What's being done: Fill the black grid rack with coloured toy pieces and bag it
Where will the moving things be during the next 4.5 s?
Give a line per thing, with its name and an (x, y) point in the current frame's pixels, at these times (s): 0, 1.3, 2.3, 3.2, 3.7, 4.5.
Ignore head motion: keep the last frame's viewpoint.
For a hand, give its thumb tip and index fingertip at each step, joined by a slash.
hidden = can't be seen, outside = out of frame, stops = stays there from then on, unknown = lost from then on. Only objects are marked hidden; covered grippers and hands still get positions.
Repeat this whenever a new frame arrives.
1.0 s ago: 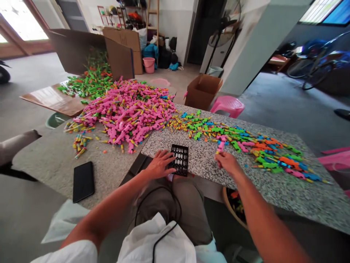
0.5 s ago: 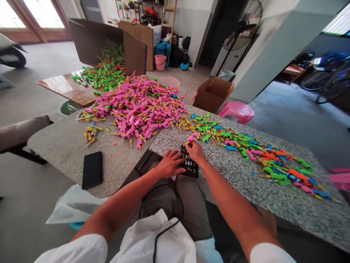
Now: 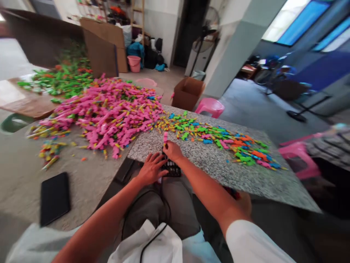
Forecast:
black grid rack: (171, 165) (162, 164) (166, 159) (165, 161) (163, 159) (163, 157)
pink toy with yellow stem: hidden (203, 139) (179, 142) (165, 141) (161, 140) (162, 139)
left hand: (167, 172)/(169, 161) (164, 148)/(165, 147) (159, 146)/(160, 145) (159, 147)/(159, 145) (159, 145)/(160, 144) (157, 145)/(156, 143)
right hand: (164, 146)/(164, 146) (207, 142)/(208, 140) (174, 150)/(174, 151) (163, 150)/(163, 149) (161, 148)/(161, 147) (221, 141)/(222, 142)

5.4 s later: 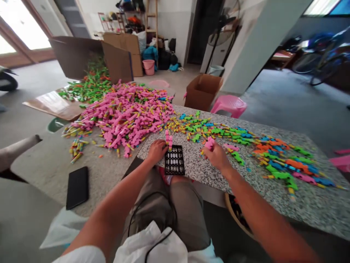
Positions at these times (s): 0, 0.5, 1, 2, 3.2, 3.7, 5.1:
pink toy with yellow stem: (209, 145) (192, 154) (184, 149) (177, 150) (176, 149) stops
right hand: (205, 147)/(206, 146) (187, 160)/(186, 154) (174, 156)/(176, 159) (172, 158)/(173, 159) (171, 151)/(175, 155) (218, 129)/(216, 127) (222, 127)/(223, 130)

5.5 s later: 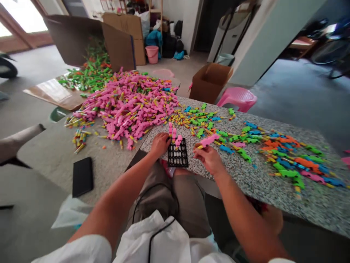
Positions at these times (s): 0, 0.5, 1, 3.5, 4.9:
pink toy with yellow stem: (208, 141) (192, 149) (182, 149) stops
pink toy with yellow stem: hidden hidden hidden (150, 176) (141, 183)
left hand: (171, 139)/(172, 138) (171, 140)/(171, 139) (171, 139)/(172, 139) (147, 174)/(156, 161) (130, 165)/(133, 167)
right hand: (197, 148)/(197, 145) (181, 155)/(182, 155) (180, 154)/(180, 154) unknown

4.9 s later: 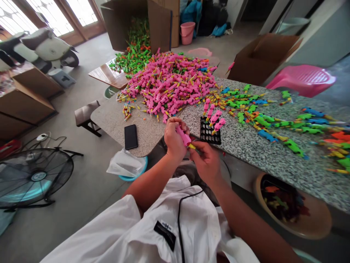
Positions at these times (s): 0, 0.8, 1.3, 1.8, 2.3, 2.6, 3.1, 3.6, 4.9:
black grid rack: (211, 131) (211, 131) (211, 131) (211, 131) (211, 131) (212, 130) (211, 127) (210, 126) (202, 129)
pink toy with yellow stem: (184, 137) (190, 133) (190, 134) (214, 139) (229, 130) (227, 131) (223, 129) (218, 128) (201, 131)
left hand: (178, 119)/(179, 122) (184, 121)/(185, 119) (196, 143)/(200, 139) (207, 151)/(206, 141) (206, 131)/(208, 125) (206, 132)/(207, 127) (205, 130)/(207, 125) (202, 129)/(206, 124) (189, 116)/(191, 113)
right hand: (191, 150)/(190, 144) (196, 147)/(195, 142) (200, 148)/(197, 144) (214, 149)/(211, 147) (218, 138)/(217, 139) (220, 138)/(218, 139) (217, 136)/(216, 137) (214, 136)/(211, 137) (230, 112)/(233, 113)

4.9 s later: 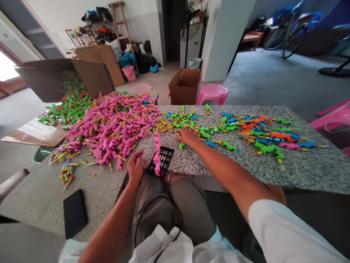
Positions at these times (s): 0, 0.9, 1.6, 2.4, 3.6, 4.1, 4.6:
green toy piece: (181, 146) (192, 149) (192, 184) (183, 190) (163, 137) (161, 137) (159, 136)
yellow stem piece: (179, 133) (211, 157) (200, 185) (193, 193) (164, 144) (162, 144) hidden
left hand: (141, 157)/(143, 152) (193, 153)/(192, 148) (196, 190)/(200, 179) (187, 196)/(193, 184) (152, 168)/(155, 162) stops
right hand: (178, 136)/(181, 135) (211, 158)/(207, 154) (202, 185)/(198, 181) (195, 197)/(189, 192) (162, 145)/(163, 147) (162, 145)/(162, 147) (197, 130)/(199, 128)

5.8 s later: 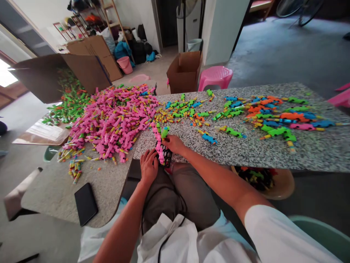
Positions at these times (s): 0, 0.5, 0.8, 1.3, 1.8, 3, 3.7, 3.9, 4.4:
green toy with yellow stem: (234, 133) (234, 133) (234, 133) (234, 133) (234, 133) (221, 126) (176, 128) (172, 128) (167, 131)
left hand: (155, 159)/(157, 153) (155, 159)/(157, 153) (155, 159)/(157, 153) (155, 159)/(157, 153) (155, 158)/(157, 153) (155, 158)/(158, 152) (157, 153)/(158, 146) stops
right hand: (163, 141)/(162, 143) (163, 142)/(163, 142) (162, 141)/(162, 141) (161, 142)/(163, 144) (161, 142)/(162, 143) (208, 133)/(208, 131) (171, 142)/(171, 142) (167, 143)/(167, 142) (165, 144)/(164, 143)

